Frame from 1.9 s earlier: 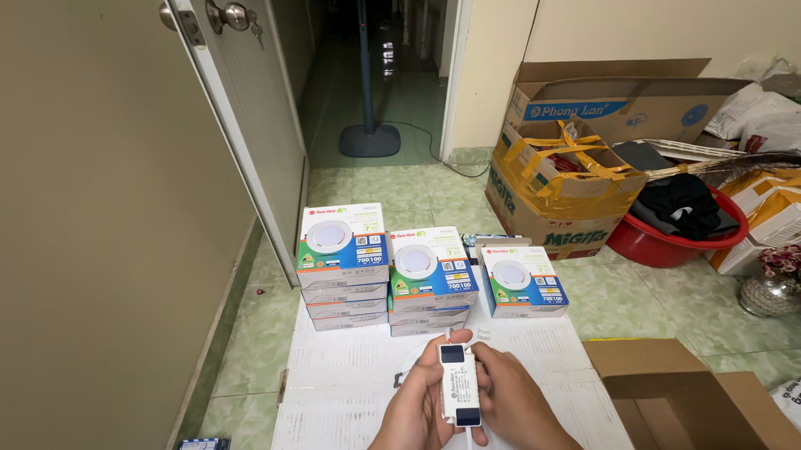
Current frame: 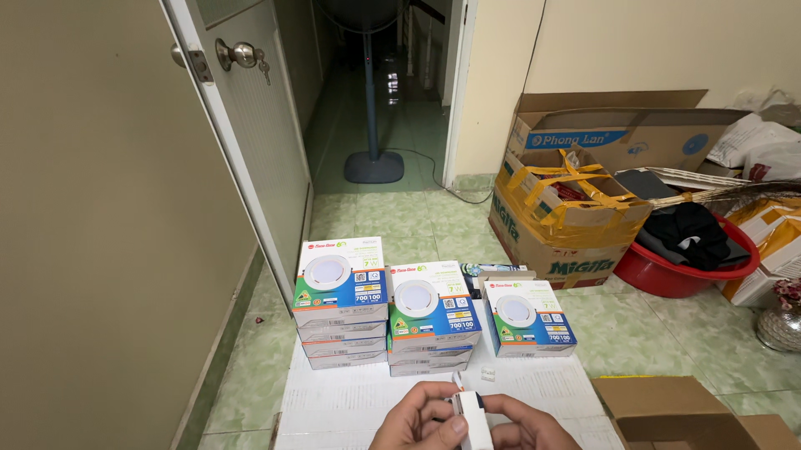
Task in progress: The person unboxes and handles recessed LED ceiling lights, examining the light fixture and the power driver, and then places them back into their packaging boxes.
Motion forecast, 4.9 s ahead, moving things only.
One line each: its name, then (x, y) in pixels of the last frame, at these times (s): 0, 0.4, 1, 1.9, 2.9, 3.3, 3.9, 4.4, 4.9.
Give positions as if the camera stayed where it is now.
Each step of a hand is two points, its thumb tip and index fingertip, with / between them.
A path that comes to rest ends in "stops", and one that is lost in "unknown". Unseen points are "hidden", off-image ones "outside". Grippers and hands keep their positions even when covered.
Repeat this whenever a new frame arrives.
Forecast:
left hand: (464, 421)/(462, 392) (462, 429)/(457, 397) (467, 428)/(462, 397) (465, 426)/(461, 398) (453, 425)/(471, 392) (455, 418)/(474, 401) (456, 417)/(450, 435) (468, 421)/(470, 417) (460, 417)/(468, 413)

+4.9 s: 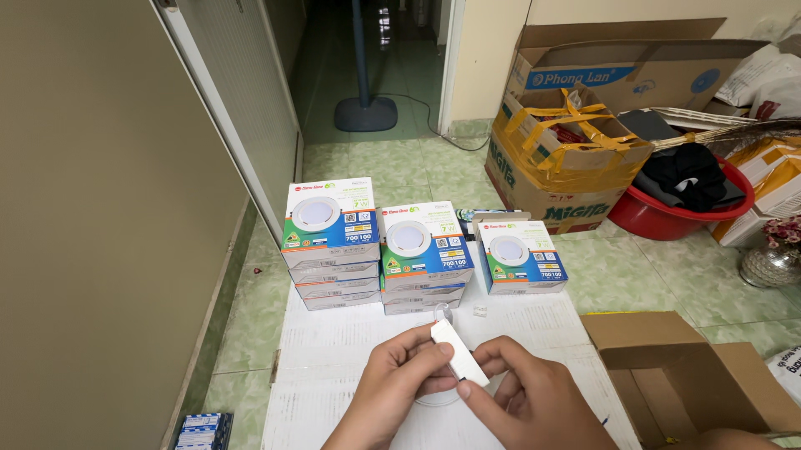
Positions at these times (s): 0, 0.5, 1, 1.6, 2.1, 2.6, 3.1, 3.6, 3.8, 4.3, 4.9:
white LED power driver: (459, 355) (463, 361) (463, 365) (468, 364) (472, 360) (473, 356) (432, 343) (424, 370) (409, 369) (389, 404) (390, 403)
round recessed LED downlight: (437, 391) (437, 391) (437, 391) (437, 391) (437, 391) (437, 391) (437, 391) (437, 391) (437, 391) (433, 366) (434, 368)
left hand: (450, 347)/(458, 344) (454, 362)/(475, 341) (457, 363)/(475, 338) (450, 353)/(454, 330) (456, 361)/(467, 338) (461, 362)/(469, 344) (433, 371)/(441, 326) (410, 396)/(418, 365) (388, 387)/(408, 363) (360, 406)/(384, 398) (355, 396)/(388, 395)
right hand: (465, 390)/(474, 369) (457, 407)/(481, 366) (451, 407)/(474, 368) (480, 379)/(466, 323) (498, 360)/(468, 331) (497, 352)/(462, 342) (455, 376)/(459, 327) (441, 385)/(430, 359) (474, 367)/(464, 356) (460, 371)/(449, 358) (434, 408)/(436, 329)

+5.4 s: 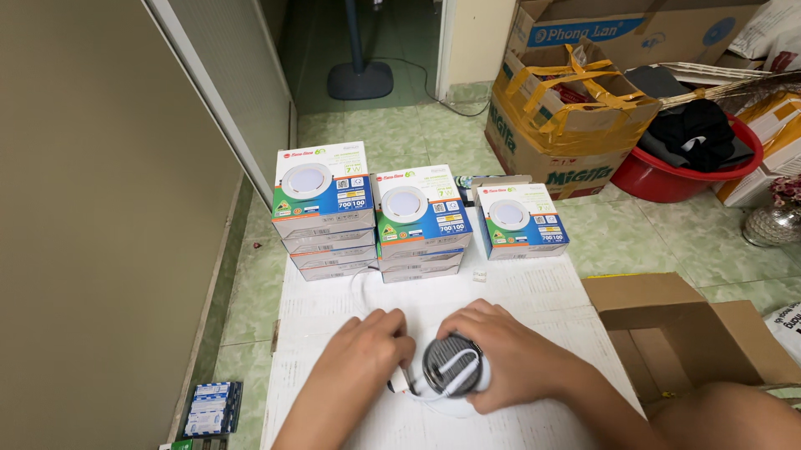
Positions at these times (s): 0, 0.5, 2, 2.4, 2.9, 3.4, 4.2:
white LED power driver: (399, 379) (426, 384) (415, 341) (406, 348) (418, 355) (450, 384) (446, 379)
round recessed LED downlight: (454, 365) (465, 389) (474, 306) (461, 315) (483, 340) (515, 381) (506, 379)
left hand: (399, 365)/(394, 369) (437, 375)/(430, 381) (453, 345)/(425, 291) (469, 358)/(429, 287) (499, 391)/(448, 311) (503, 443)/(479, 347) (497, 439)/(478, 341)
right hand: (472, 397)/(441, 349) (467, 423)/(441, 366) (479, 341)/(474, 261) (470, 357)/(473, 266) (522, 291)/(496, 263) (514, 309)/(488, 293) (492, 342)/(480, 306)

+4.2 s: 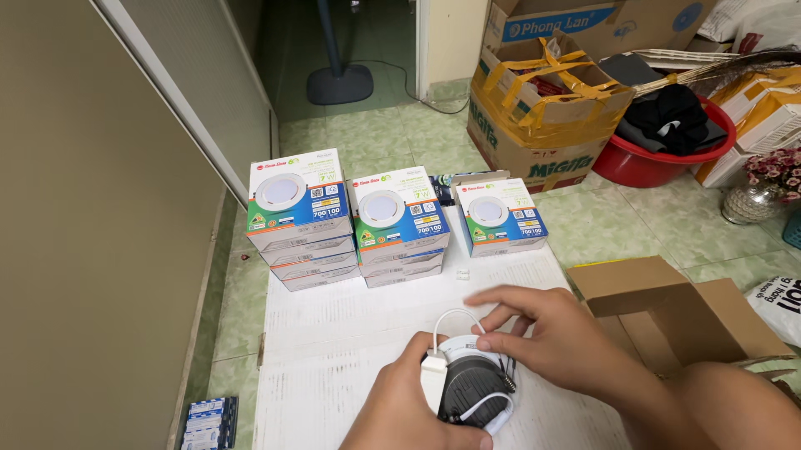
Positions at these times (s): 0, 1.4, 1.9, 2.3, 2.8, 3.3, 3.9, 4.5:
white LED power driver: (433, 382) (395, 352) (410, 355) (411, 358) (412, 368) (416, 371) (406, 373) (423, 366)
round recessed LED downlight: (476, 386) (433, 322) (439, 324) (441, 324) (443, 331) (447, 333) (442, 338) (450, 323)
left hand: (485, 439)/(464, 342) (444, 354)/(385, 280) (438, 358)/(396, 278) (436, 357)/(393, 276) (429, 352)/(399, 281) (432, 361)/(406, 283) (421, 345)/(406, 279) (428, 340)/(403, 276)
right hand: (479, 341)/(466, 307) (462, 325)/(449, 278) (467, 340)/(452, 275) (474, 324)/(453, 274) (478, 321)/(457, 281) (477, 316)/(462, 284) (475, 324)/(470, 306) (482, 310)/(478, 295)

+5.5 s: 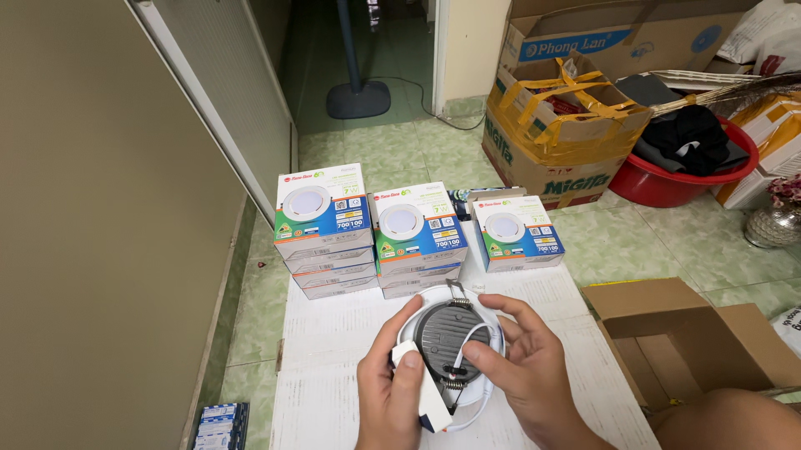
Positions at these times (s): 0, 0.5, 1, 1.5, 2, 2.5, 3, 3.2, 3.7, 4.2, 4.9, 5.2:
white LED power driver: (421, 386) (416, 389) (425, 386) (420, 380) (422, 385) (432, 379) (414, 364) (424, 359) (556, 239) (640, 226) (648, 209) (630, 215)
round recessed LED downlight: (452, 341) (450, 351) (460, 352) (461, 360) (462, 360) (468, 352) (458, 344) (461, 338) (602, 247) (691, 242) (692, 228) (674, 231)
white and blue downlight box: (517, 231) (517, 231) (517, 231) (517, 231) (517, 231) (517, 231) (517, 231) (517, 231) (517, 231) (512, 237) (543, 235) (582, 296)
left hand: (416, 350)/(424, 299) (407, 349)/(423, 298) (417, 341)/(422, 282) (457, 416)/(430, 305) (472, 435)/(435, 299) (476, 419)/(431, 294) (417, 339)/(413, 285) (433, 348)/(409, 276) (531, 310)/(527, 290) (535, 211)/(458, 209) (557, 238)/(515, 213) (584, 251)/(555, 201)
right hand: (467, 348)/(479, 300) (473, 347)/(468, 309) (477, 353)/(480, 312) (476, 363)/(471, 315) (476, 367)/(483, 329) (488, 348)/(487, 315) (476, 343)/(476, 308) (481, 338)/(481, 305) (631, 244)/(638, 226) (725, 236)/(726, 223) (734, 221)/(725, 213) (706, 225)/(703, 215)

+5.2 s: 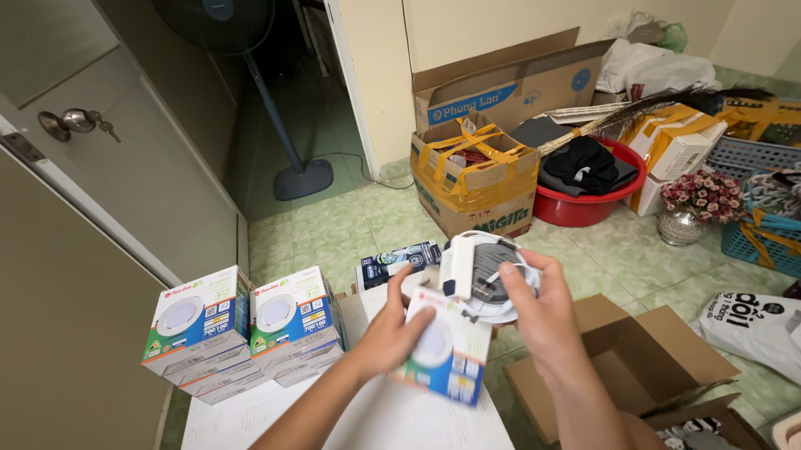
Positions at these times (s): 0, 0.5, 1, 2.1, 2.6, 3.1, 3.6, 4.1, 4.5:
white LED power driver: (458, 269) (363, 349) (343, 393) (352, 413) (349, 424) (346, 430) (351, 437) (347, 434) (355, 431)
round recessed LED downlight: (493, 275) (401, 329) (377, 361) (397, 390) (395, 398) (397, 403) (402, 416) (398, 405) (403, 407)
white and blue downlight box: (442, 347) (395, 432) outside outside stops
left hand: (430, 307)/(411, 264) (369, 408)/(380, 337) outside/(361, 379) outside/(363, 411) outside/(353, 417) outside/(353, 419) outside/(352, 422) outside/(340, 426) outside/(352, 417)
right hand: (506, 268)/(516, 256) (410, 331)/(423, 296) (383, 370)/(395, 327) (411, 414)/(412, 366) (412, 431)/(413, 379) (441, 393)/(423, 386) (454, 411)/(444, 415) (432, 423)/(434, 396) (437, 427)/(440, 404)

